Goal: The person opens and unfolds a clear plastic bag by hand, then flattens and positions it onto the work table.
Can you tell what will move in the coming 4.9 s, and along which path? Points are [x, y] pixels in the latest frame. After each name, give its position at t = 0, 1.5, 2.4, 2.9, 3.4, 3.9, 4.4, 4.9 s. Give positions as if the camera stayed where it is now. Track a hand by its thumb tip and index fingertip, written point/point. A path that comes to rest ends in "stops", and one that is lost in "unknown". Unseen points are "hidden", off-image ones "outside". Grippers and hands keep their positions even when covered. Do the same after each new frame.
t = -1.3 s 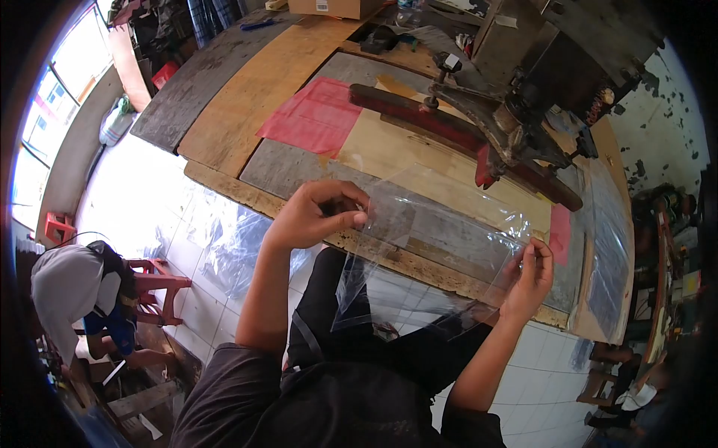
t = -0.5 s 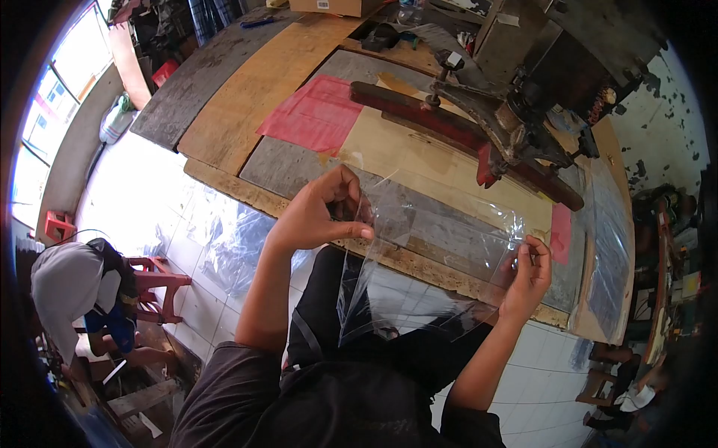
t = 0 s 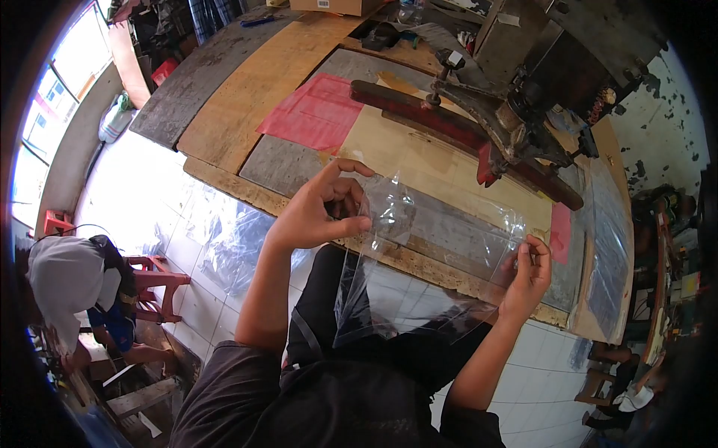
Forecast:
clear plastic bag: [429, 258] [426, 259] [417, 289] [411, 289] [406, 285] [389, 254] [397, 313] [397, 307]
left hand: [371, 229]/[364, 174] [361, 211]/[366, 176] [302, 215]/[303, 188] [293, 212]/[295, 185] [288, 210]/[292, 191] [260, 197]/[268, 188] [378, 304]/[361, 215] [398, 283]/[388, 229]
right hand: [523, 245]/[526, 237] [528, 248]/[531, 242] [528, 280]/[537, 259] [519, 294]/[531, 259] [514, 299]/[527, 256] [456, 307]/[468, 261] [450, 312]/[446, 291] [469, 301]/[487, 275]

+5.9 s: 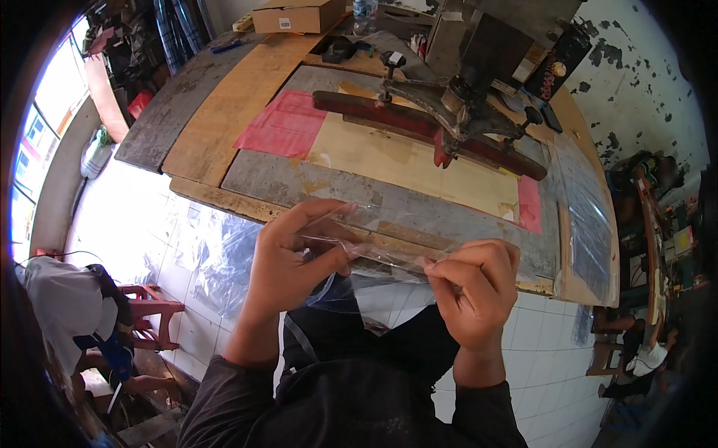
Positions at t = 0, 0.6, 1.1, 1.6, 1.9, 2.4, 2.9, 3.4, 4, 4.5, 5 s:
clear plastic bag: [372, 260] [361, 269] [197, 277] [230, 257] [227, 261] hidden hidden hidden hidden hidden hidden
clear plastic bag: hidden hidden hidden hidden hidden hidden [587, 228] [586, 229] [626, 237] [561, 257] [470, 281]
left hand: [354, 253]/[345, 210] [324, 256]/[315, 234] [156, 270]/[159, 270] [192, 218]/[189, 212] [296, 234]/[296, 218] [343, 233]/[346, 218] [318, 240]/[318, 228] [312, 241]/[311, 233] [314, 240]/[312, 233] [381, 311]/[388, 296] [398, 276]/[407, 261]
right hand: [425, 267]/[433, 268] [431, 254]/[434, 246] [451, 242]/[454, 239] [446, 244]/[449, 241] [447, 243]/[450, 240] [484, 257]/[490, 250] [572, 266]/[587, 253] [580, 269]/[585, 261] [637, 270]/[635, 264] [579, 264]/[581, 252] [524, 286]/[532, 281]

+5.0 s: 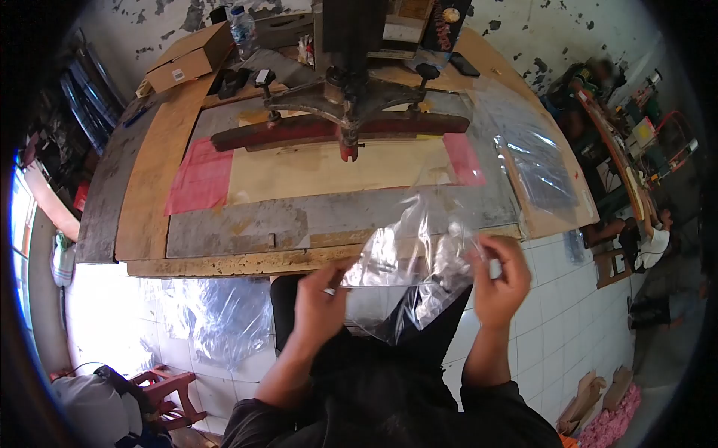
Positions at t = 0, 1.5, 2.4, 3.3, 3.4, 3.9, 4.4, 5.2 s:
clear plastic bag: [415, 263] [374, 288] [328, 283] [366, 302] [380, 292] [385, 284] [417, 321] [388, 270]
left hand: [347, 282]/[350, 264] [299, 270]/[312, 277] [218, 254]/[235, 252] [322, 298]/[311, 280] [321, 298]/[313, 284] [237, 270]/[239, 268] [273, 319]/[273, 308] [237, 275]/[243, 276]
right hand: [476, 248]/[481, 241] [430, 281]/[434, 242] [467, 323]/[460, 325] [453, 248]/[452, 230] [474, 252]/[477, 239] [575, 235]/[572, 220] [566, 271]/[566, 262] [549, 205]/[555, 193]

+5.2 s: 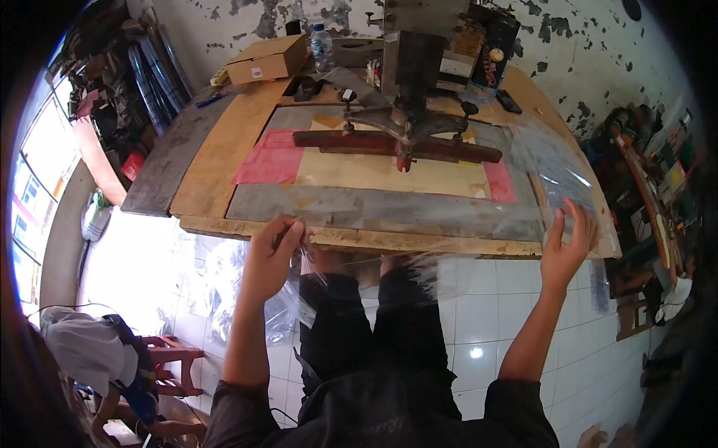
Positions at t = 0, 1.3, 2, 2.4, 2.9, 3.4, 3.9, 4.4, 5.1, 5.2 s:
clear plastic bag: [426, 244] [390, 212] [383, 210] [379, 206] [383, 210] [385, 210] [384, 209] [384, 217] [373, 212] [372, 210]
left hand: [302, 229]/[305, 232] [280, 189]/[285, 173] [285, 186]/[283, 177] [270, 181]/[273, 174] [276, 184]/[276, 175] [277, 194]/[276, 170] [278, 189]/[274, 171] [279, 189]/[272, 170] [350, 210]/[331, 180] [349, 204]/[324, 173]
right hand: [562, 211]/[566, 200] [527, 199]/[531, 197] [513, 197]/[522, 196] [526, 193]/[534, 201] [508, 203]/[512, 191] [498, 205]/[504, 191] [489, 198]/[499, 180] [441, 203]/[446, 195] [447, 198]/[450, 195] [448, 199]/[450, 196]

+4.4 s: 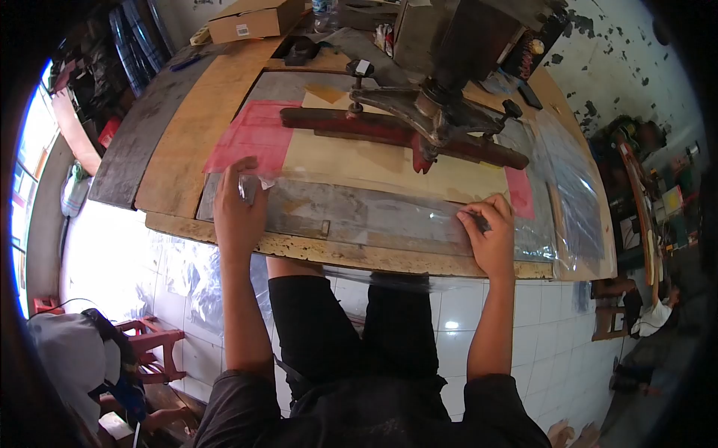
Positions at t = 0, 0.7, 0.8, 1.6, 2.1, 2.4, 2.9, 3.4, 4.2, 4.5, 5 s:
clear plastic bag: [395, 233] [383, 230] [383, 230] [383, 229] [383, 226] [383, 225] [383, 225] [388, 236] [417, 283] [430, 305] [442, 291]
left hand: [261, 187]/[251, 162] [355, 228]/[333, 188] [355, 223]/[323, 179] [353, 207]/[335, 176] [359, 227]/[337, 186] [353, 228]/[337, 194] [346, 223]/[340, 204] [361, 219]/[353, 209] [327, 283]/[335, 292] [329, 335]/[406, 293] [371, 347]/[410, 324]
right hand: [461, 218]/[468, 208] [472, 216]/[477, 214] [473, 219]/[478, 217] [475, 223]/[482, 222] [488, 220]/[493, 218] [489, 217]/[495, 216] [491, 215]/[497, 214] [488, 217]/[493, 215] [535, 241]/[538, 233] [573, 251]/[578, 256] [591, 274]/[599, 266]

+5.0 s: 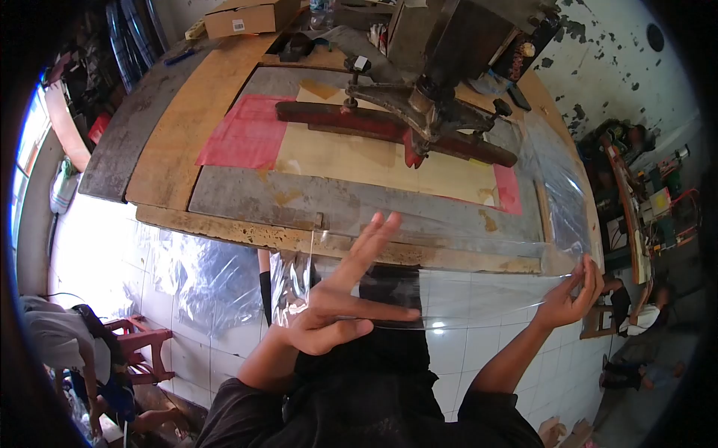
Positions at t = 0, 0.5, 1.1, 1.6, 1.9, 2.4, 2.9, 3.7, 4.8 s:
clear plastic bag: [435, 280] [437, 269] [435, 275] [414, 293] [406, 296] [385, 303] [388, 310] [391, 305] [390, 337]
left hand: [369, 333]/[407, 311] [350, 272]/[370, 222] [354, 293]/[361, 214] [373, 322]/[393, 237] [357, 324]/[346, 227] [247, 418]/[304, 365] outside [315, 389]/[364, 336] [327, 361]/[327, 365]
right hand: [579, 266]/[588, 257] [584, 278]/[592, 263] [575, 305]/[585, 281] [477, 297]/[489, 252] [466, 309]/[469, 271] [487, 306]/[492, 293] [481, 299]/[487, 291] [480, 311]/[487, 297] [492, 331]/[495, 303]

